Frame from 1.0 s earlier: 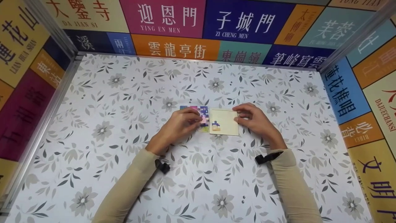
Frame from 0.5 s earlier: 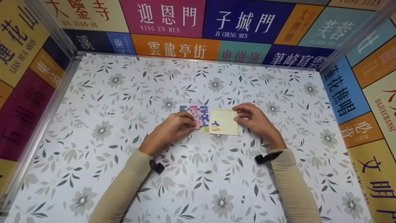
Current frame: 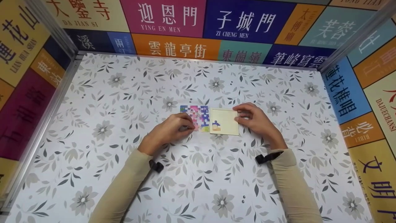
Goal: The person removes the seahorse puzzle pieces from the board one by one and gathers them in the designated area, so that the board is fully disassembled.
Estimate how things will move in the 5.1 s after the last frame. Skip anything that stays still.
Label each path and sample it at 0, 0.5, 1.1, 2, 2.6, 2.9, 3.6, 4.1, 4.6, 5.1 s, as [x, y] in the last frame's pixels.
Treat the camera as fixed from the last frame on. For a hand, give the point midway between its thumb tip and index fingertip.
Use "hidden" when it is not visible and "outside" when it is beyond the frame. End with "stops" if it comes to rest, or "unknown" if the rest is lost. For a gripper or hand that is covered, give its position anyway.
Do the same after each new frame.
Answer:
left hand: [198, 127] [198, 128] [199, 126] [202, 126] [222, 127] [224, 127] stops

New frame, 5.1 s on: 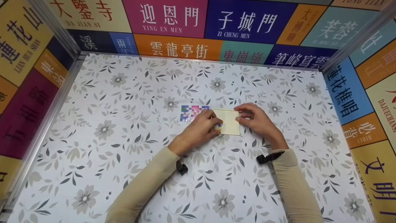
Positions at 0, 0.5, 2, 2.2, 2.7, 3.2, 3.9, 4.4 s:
blue and yellow puzzle piece: [218, 127] [219, 127] [214, 126] [210, 124] [198, 122] [187, 124] [182, 126] [182, 127]
left hand: [225, 124] [226, 125] [222, 123] [218, 121] [205, 119] [195, 121] [189, 125] [189, 126]

